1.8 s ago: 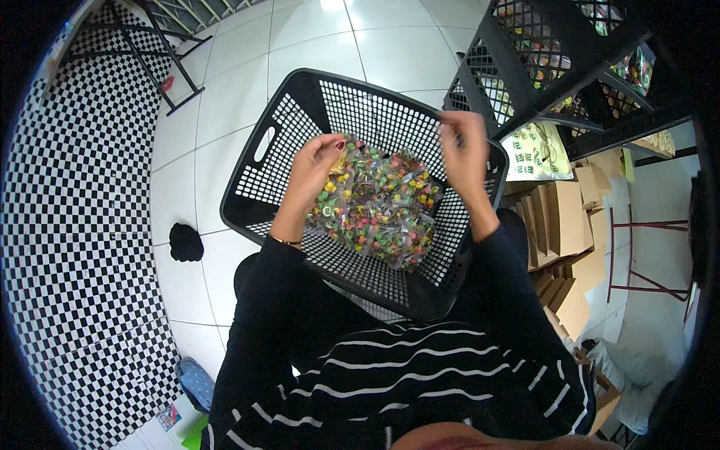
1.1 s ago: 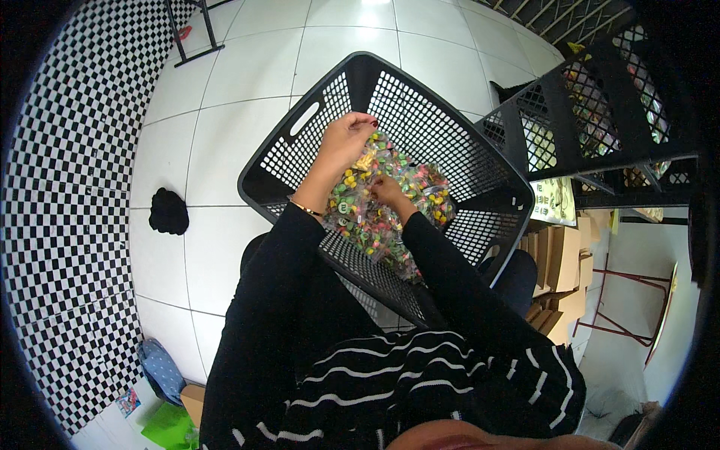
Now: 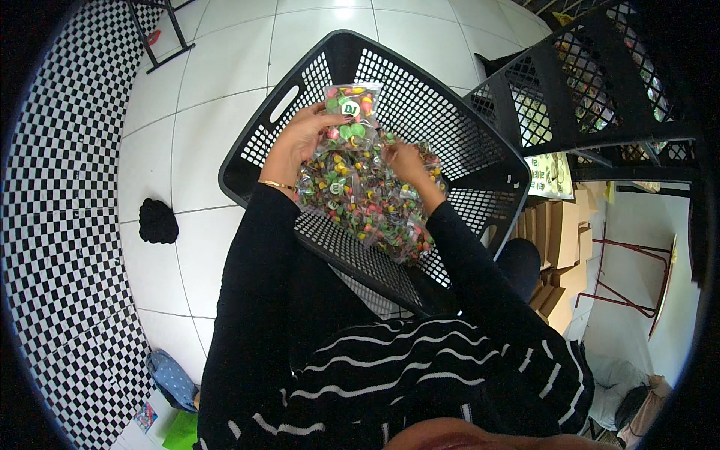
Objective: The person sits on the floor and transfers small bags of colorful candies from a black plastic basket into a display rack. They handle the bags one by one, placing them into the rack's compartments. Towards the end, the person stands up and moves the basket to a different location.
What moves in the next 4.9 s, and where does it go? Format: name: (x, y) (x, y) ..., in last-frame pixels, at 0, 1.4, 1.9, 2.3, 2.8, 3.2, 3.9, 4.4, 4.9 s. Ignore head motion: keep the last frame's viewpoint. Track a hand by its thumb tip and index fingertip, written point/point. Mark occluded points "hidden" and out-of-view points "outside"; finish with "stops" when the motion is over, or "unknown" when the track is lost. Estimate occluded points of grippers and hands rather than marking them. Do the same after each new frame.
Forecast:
pair of candy bags: (351, 112) (357, 111) (369, 118) (423, 172) (509, 175) (526, 188) (553, 208) (590, 195) (615, 174)
clear bag of colorful candies: hidden (364, 214) (417, 143) (468, 175) (536, 154) (615, 151) (588, 110) (603, 129) (603, 129)
left hand: (348, 119)/(347, 107) (358, 116)/(358, 99) (360, 119)/(369, 109) (415, 169)/(427, 154) (514, 175)/(514, 156) (528, 208)/(520, 174) (560, 219)/(548, 190) (586, 207)/(584, 185) (541, 200)/(538, 170)
right hand: (385, 154)/(388, 150) (364, 209)/(370, 200) (427, 148)/(424, 143) (477, 182)/(471, 178) (544, 180)/(540, 160) (611, 163)/(613, 159) (584, 122)/(598, 118) (577, 227)/(604, 198) (605, 189)/(622, 177)

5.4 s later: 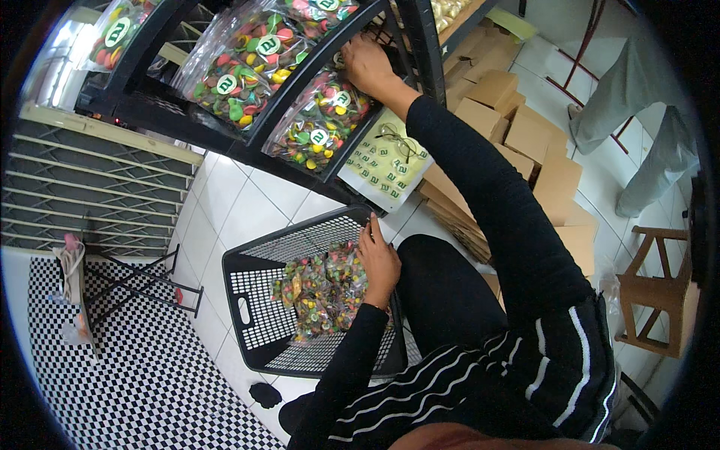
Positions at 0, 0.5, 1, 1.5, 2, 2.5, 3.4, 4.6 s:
pair of candy bags: (341, 58) (333, 60) (326, 62) (320, 63) hidden hidden hidden hidden
bunch of candy bags: hidden hidden hidden hidden hidden hidden (329, 267) (264, 284)
left hand: (389, 246)/(373, 217) (391, 247)/(372, 216) (391, 249)/(372, 217) (389, 252)/(368, 219) (389, 245)/(371, 215) (391, 251)/(370, 230) (277, 285)/(278, 279) (265, 288)/(265, 276)
right hand: (345, 62)/(345, 48) (322, 63)/(316, 48) (338, 63)/(335, 56) (330, 80)/(329, 70) (359, 63)/(357, 59) (317, 224)/(309, 212) (330, 282)/(338, 256) (256, 265)/(257, 266)

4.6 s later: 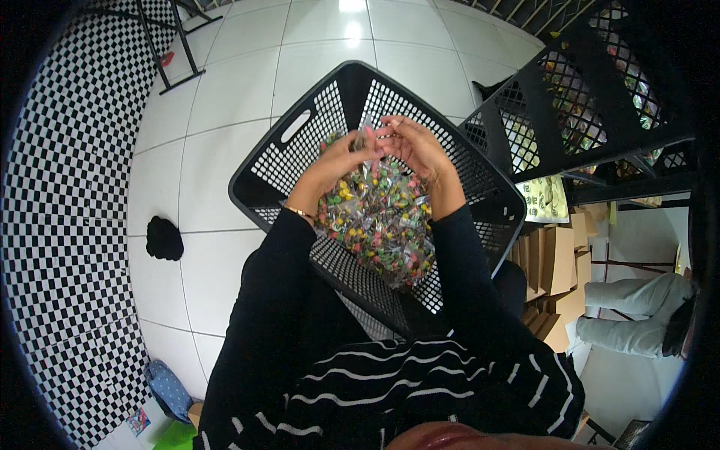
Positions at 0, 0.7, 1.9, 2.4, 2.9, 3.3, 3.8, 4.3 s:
bunch of candy bags: (369, 144) (347, 148) (343, 127) (323, 124) (320, 115) (434, 137) (407, 161) (408, 154)
left hand: (375, 151)/(370, 137) (348, 164)/(347, 152) (346, 133)/(353, 131) (325, 125)/(330, 123) (321, 115)/(325, 111) (432, 159)/(434, 150) (406, 179)/(409, 177) (412, 172)/(414, 168)
right hand: (394, 122)/(384, 122) (375, 188)/(400, 185) (412, 180)/(413, 175) (353, 171)/(355, 148) (377, 135)/(377, 133) (450, 149)/(454, 156) (514, 239)/(514, 239) (488, 205)/(496, 201)

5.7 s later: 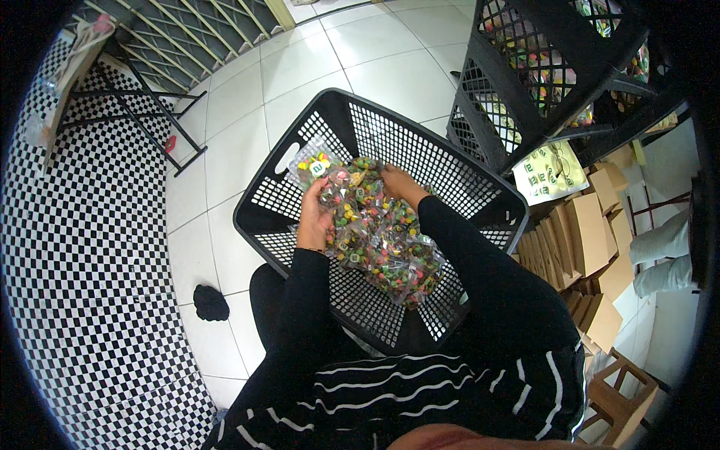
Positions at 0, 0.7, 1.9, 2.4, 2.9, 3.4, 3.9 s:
bunch of candy bags: (317, 169) (319, 162) (314, 164) (316, 161) (332, 158) (316, 158) (316, 162)
left hand: (323, 178)/(327, 177) (326, 173)/(330, 170) (320, 171)/(321, 166) (321, 172)/(322, 162) (323, 177)/(331, 165) (312, 173)/(321, 164) (311, 176)/(320, 164)
right hand: (387, 195)/(385, 176) (393, 199)/(392, 182) (372, 178)/(376, 177) (362, 164)/(358, 158) (358, 134)/(354, 137) (355, 218)/(355, 207) (348, 228)/(351, 221)

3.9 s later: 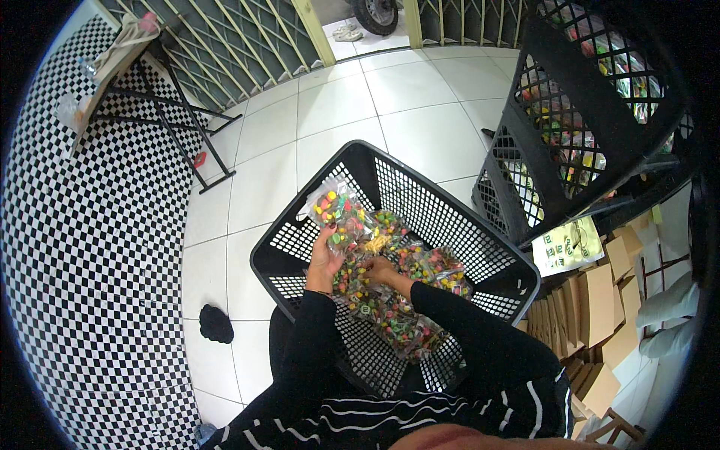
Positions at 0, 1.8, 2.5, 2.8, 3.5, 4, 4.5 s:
bunch of candy bags: (339, 213) (327, 218) (347, 210) (348, 205) (367, 217) (397, 222) (401, 237)
clear bag of colorful candies: hidden hidden hidden (402, 245) (594, 275) (662, 211) (638, 152)
left hand: (333, 227)/(343, 215) (294, 226)/(316, 209) (312, 226)/(336, 212) (313, 221)/(336, 206) (342, 215)/(363, 210) (361, 219)/(383, 217) (373, 234)/(390, 234)
right hand: (362, 277)/(366, 271) (377, 206)/(372, 201) (409, 278)/(409, 247) (400, 255)/(407, 238) (603, 269)/(595, 245) (653, 222)/(661, 210) (635, 162)/(643, 147)

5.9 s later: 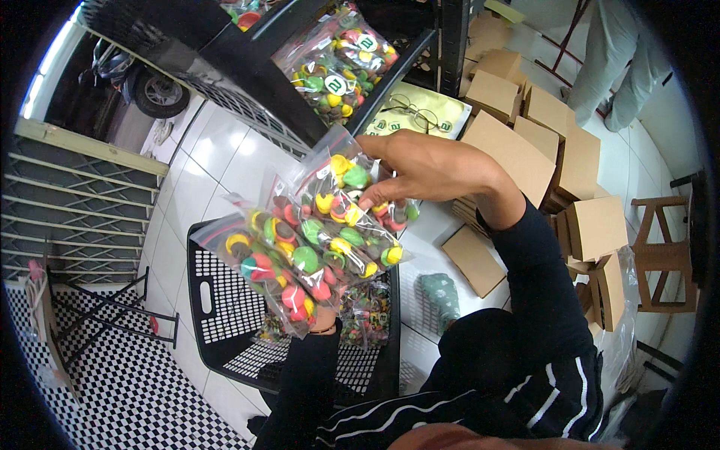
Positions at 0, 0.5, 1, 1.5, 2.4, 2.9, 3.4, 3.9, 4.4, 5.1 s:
bunch of candy bags: (298, 256) (335, 250) (354, 249) (356, 243) (340, 254) (347, 256) (356, 250) (361, 221) (385, 212) (377, 220)
clear bag of colorful candies: (358, 182) (407, 24) (354, 10) (351, 16) hidden hidden hidden hidden hidden hidden
clear bag of colorful candies: hidden (372, 224) (389, 223) (390, 222) (410, 24) (351, 24) (358, 19) (366, 22) (366, 22) hidden
clear bag of colorful candies: hidden hidden hidden hidden (362, 227) (359, 232) (369, 228) (383, 192) (420, 36) (369, 25)
left hand: (254, 255)/(279, 215) (281, 251)/(318, 211) (311, 279)/(340, 224) (317, 269)/(340, 212) (297, 225)/(334, 190) (295, 246)/(353, 201) (307, 248)/(359, 205) (334, 254)/(358, 184) (375, 247)/(389, 185) (374, 248)/(383, 200)
right hand: (367, 200)/(357, 160) (428, 22)/(428, 6) (372, 14)/outside (376, 21)/(387, 21) (435, 17)/(438, 7) (376, 15)/outside (385, 27)/(377, 16) (399, 196)/(384, 153) (444, 36)/(437, 13) (391, 30)/(397, 10)

